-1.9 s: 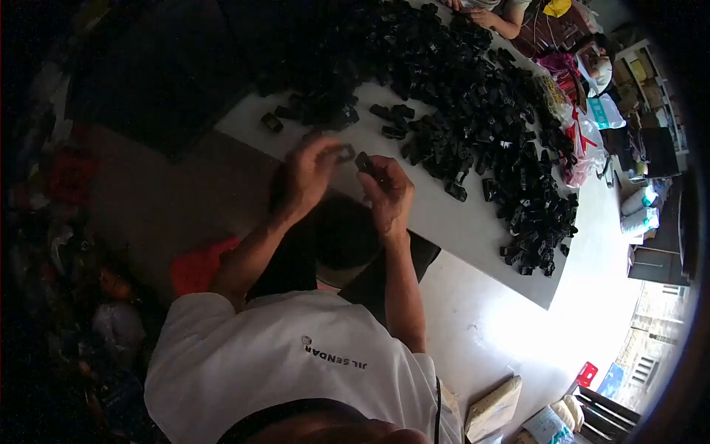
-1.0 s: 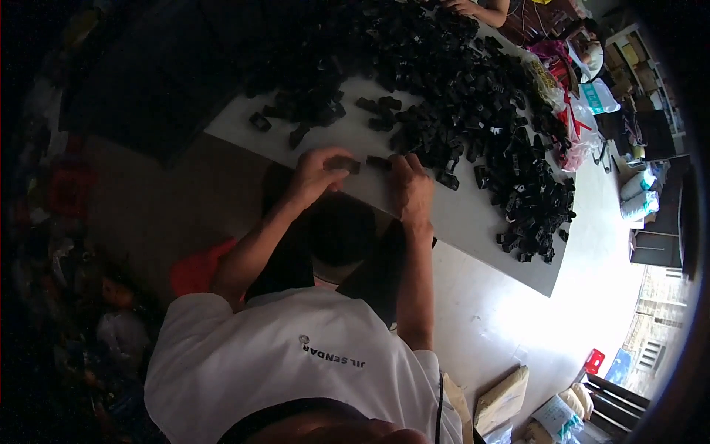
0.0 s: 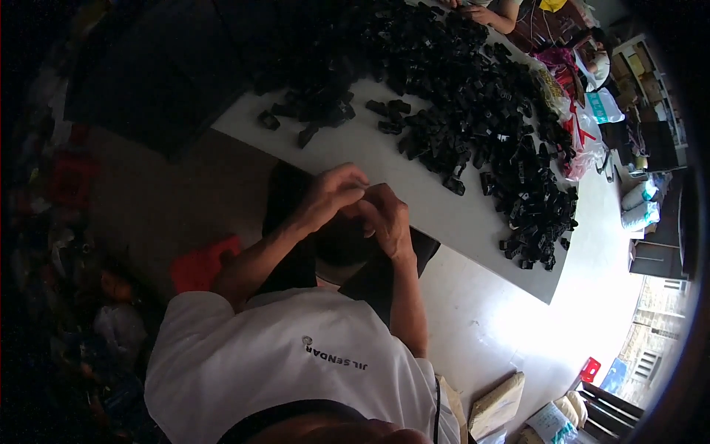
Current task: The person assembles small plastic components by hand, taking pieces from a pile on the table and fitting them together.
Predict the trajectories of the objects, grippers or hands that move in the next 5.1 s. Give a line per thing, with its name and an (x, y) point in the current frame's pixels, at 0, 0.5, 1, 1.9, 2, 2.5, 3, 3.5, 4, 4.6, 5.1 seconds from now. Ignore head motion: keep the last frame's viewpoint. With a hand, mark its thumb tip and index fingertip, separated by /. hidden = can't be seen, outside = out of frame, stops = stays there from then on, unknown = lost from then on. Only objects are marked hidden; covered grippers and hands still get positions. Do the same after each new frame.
translucent gray plastic cover: (307, 134) (305, 135) (331, 152) hidden hidden hidden hidden hidden hidden hidden hidden
black plastic body piece: (389, 128) (389, 128) (371, 151) hidden hidden hidden hidden hidden hidden hidden hidden
translucent gray plastic cover: (268, 120) (268, 120) (268, 120) (268, 120) (268, 120) (273, 120) (284, 133) (354, 158) (360, 171) hidden hidden
black plastic body piece: hidden hidden hidden (403, 145) (403, 145) (398, 143) (394, 142) (374, 153) (376, 176) hidden hidden
left hand: (362, 194)/(366, 188) (310, 144)/(306, 123) (333, 153)/(333, 141) (356, 182)/(362, 175) (356, 189)/(361, 181) (275, 126)/(269, 108) (285, 141)/(284, 123) (351, 168)/(354, 150) (366, 181)/(367, 170) (365, 200)/(367, 195) (371, 113)/(376, 105)
right hand: (361, 202)/(364, 198) (391, 149)/(392, 142) (367, 162)/(372, 149) (361, 198)/(360, 194) (363, 202)/(360, 205) (406, 158)/(404, 144) (406, 149)/(401, 137) (376, 162)/(383, 152) (370, 184)/(373, 169) (366, 209)/(367, 208) (410, 171)/(414, 162)

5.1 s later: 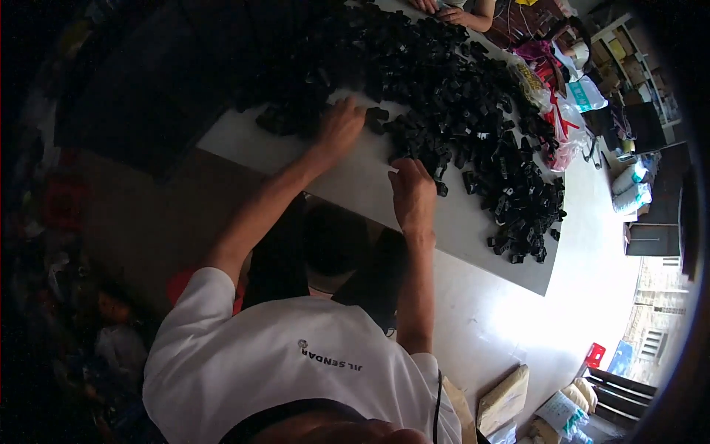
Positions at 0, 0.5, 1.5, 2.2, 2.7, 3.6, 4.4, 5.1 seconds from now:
translucent gray plastic cover: hidden hidden (358, 144) (363, 180) (363, 192) hidden hidden hidden
black plastic body piece: hidden (385, 174) (384, 166) (384, 192) hidden hidden hidden hidden
translucent gray plastic cover: hidden hidden (342, 117) (342, 117) (342, 117) hidden (346, 177) (352, 193)
black plastic body piece: hidden hidden hidden hidden hidden (401, 169) (382, 173) (364, 195)
left hand: (354, 122)/(358, 114) (350, 161)/(352, 148) (348, 139)/(353, 126) (363, 191)/(374, 175) (360, 195)/(363, 191) (348, 143)/(352, 130) (351, 189)/(352, 173) (353, 192)/(354, 186)
right hand: (394, 177)/(398, 168) (376, 177)/(385, 161) (377, 173)/(384, 165) (371, 192)/(374, 176) (359, 208)/(364, 194) (393, 185)/(390, 177) (383, 180)/(390, 173) (356, 204)/(363, 196)

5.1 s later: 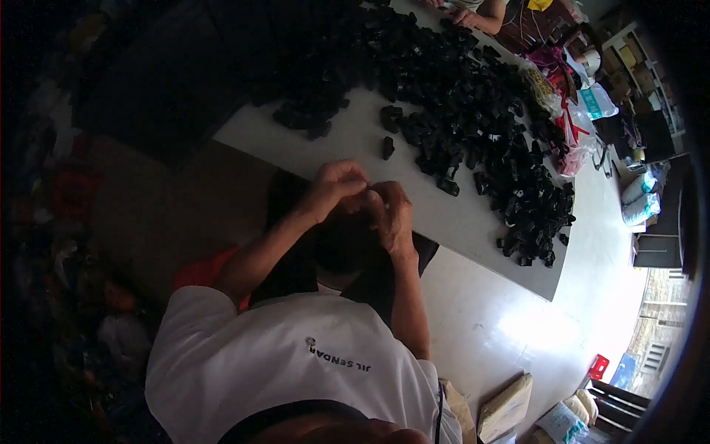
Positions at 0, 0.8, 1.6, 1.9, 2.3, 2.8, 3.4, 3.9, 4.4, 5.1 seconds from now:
translucent gray plastic cover: (318, 130) (318, 130) (340, 137) (349, 140) (356, 160) (370, 179) hidden hidden hidden hidden
black plastic body piece: (387, 148) (387, 148) (383, 158) (384, 165) (377, 164) hidden hidden hidden hidden hidden
translucent gray plastic cover: hidden hidden hidden hidden hidden hidden hidden (336, 114) (367, 158) (368, 173)
black plastic body piece: hidden hidden hidden hidden (388, 123) (388, 123) (388, 123) (388, 135) (402, 159) (389, 178)
left hand: (363, 187)/(364, 181) (337, 190)/(341, 170) (338, 152)/(335, 143) (348, 144)/(345, 129) (366, 172)/(367, 158) (364, 174)/(365, 172) (326, 113)/(319, 98) (332, 117)/(331, 109) (365, 165)/(368, 151) (376, 187)/(377, 175)
right hand: (366, 198)/(372, 191) (357, 222)/(359, 221) (378, 168)/(386, 160) (375, 178)/(387, 172) (376, 169)/(382, 160) (367, 185)/(371, 179) (380, 158)/(385, 149) (388, 145)/(391, 135) (398, 170)/(406, 158) (383, 185)/(388, 174)

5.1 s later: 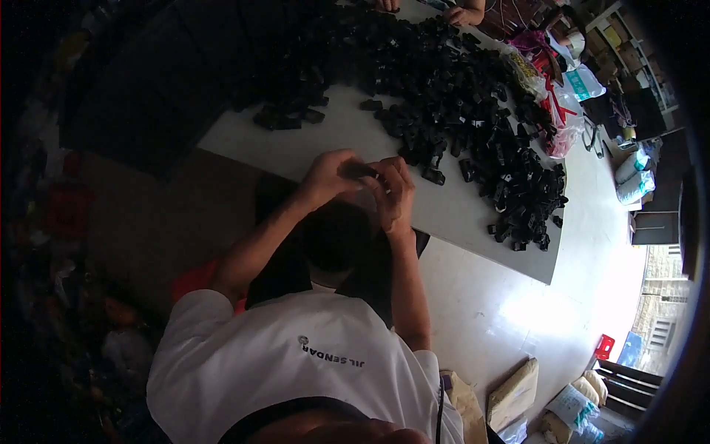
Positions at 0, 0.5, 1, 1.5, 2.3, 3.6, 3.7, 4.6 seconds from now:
black plastic body piece: (434, 175) (434, 175) (434, 175) (432, 181) (430, 189) (396, 168) (381, 180) hidden
left hand: (362, 184)/(362, 171) (354, 175)/(355, 178) (315, 149)/(319, 137) (354, 158)/(358, 137) (349, 160)/(351, 156) (362, 189)/(366, 177) (366, 192)/(370, 180) (350, 194)/(346, 185)
right hand: (368, 180)/(373, 169) (357, 191)/(363, 182) (366, 216)/(369, 213) (416, 190)/(424, 177) (419, 190)/(429, 177) (402, 175)/(409, 171) (387, 186)/(391, 178) (360, 219)/(363, 221)

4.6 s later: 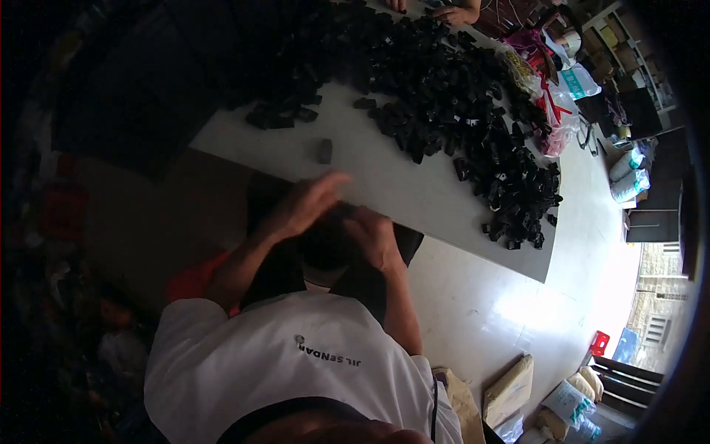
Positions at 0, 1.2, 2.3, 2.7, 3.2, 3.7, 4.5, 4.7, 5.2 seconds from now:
translucent gray plastic cover: (324, 151) (334, 169) hidden hidden hidden hidden hidden hidden hidden
black plastic body piece: hidden (378, 164) (358, 188) hidden hidden hidden hidden hidden hidden
translucent gray plastic cover: hidden hidden hidden hidden (295, 134) (316, 149) (337, 171) (341, 173) hidden
black plastic body piece: (364, 103) (364, 103) (364, 103) (364, 103) (360, 105) (349, 132) (362, 169) (366, 173) hidden
left hand: (341, 194)/(338, 185) (336, 176)/(337, 161) (352, 181)/(352, 181) (336, 180)/(338, 172) (291, 142)/(290, 130) (323, 152)/(321, 145) (341, 179)/(352, 165) (349, 179)/(356, 169) (332, 191)/(341, 184)
right hand: (352, 219)/(355, 221) (383, 176)/(386, 158) (358, 188)/(360, 188) (352, 208)/(357, 207) (372, 114)/(371, 107) (359, 142)/(355, 127) (354, 169)/(357, 169) (355, 171)/(358, 170) (344, 200)/(347, 201)

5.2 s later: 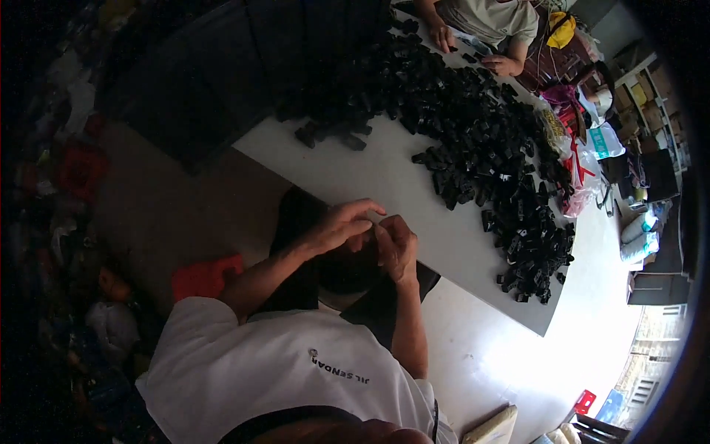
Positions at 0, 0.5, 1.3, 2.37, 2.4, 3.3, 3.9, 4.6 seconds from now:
translucent gray plastic cover: hidden hidden (382, 182) (396, 214) (396, 213) hidden hidden hidden
black plastic body piece: (420, 159) (416, 159) (422, 203) hidden hidden hidden hidden hidden
translucent gray plastic cover: (353, 142) (353, 142) (353, 142) (353, 142) (353, 142) hidden hidden (357, 164)
left hand: (369, 221)/(377, 215) (348, 158)/(358, 140) (389, 191)/(389, 180) (392, 202)/(395, 204) (392, 202)/(395, 204) (348, 169)/(352, 156) (333, 148)/(337, 134) (362, 177)/(363, 159)
right hand: (377, 231)/(379, 232) (420, 171)/(421, 159) (422, 209)/(422, 201) (413, 215)/(405, 221) (413, 215)/(405, 221) (376, 242)/(379, 240) (356, 172)/(354, 163) (393, 185)/(397, 179)

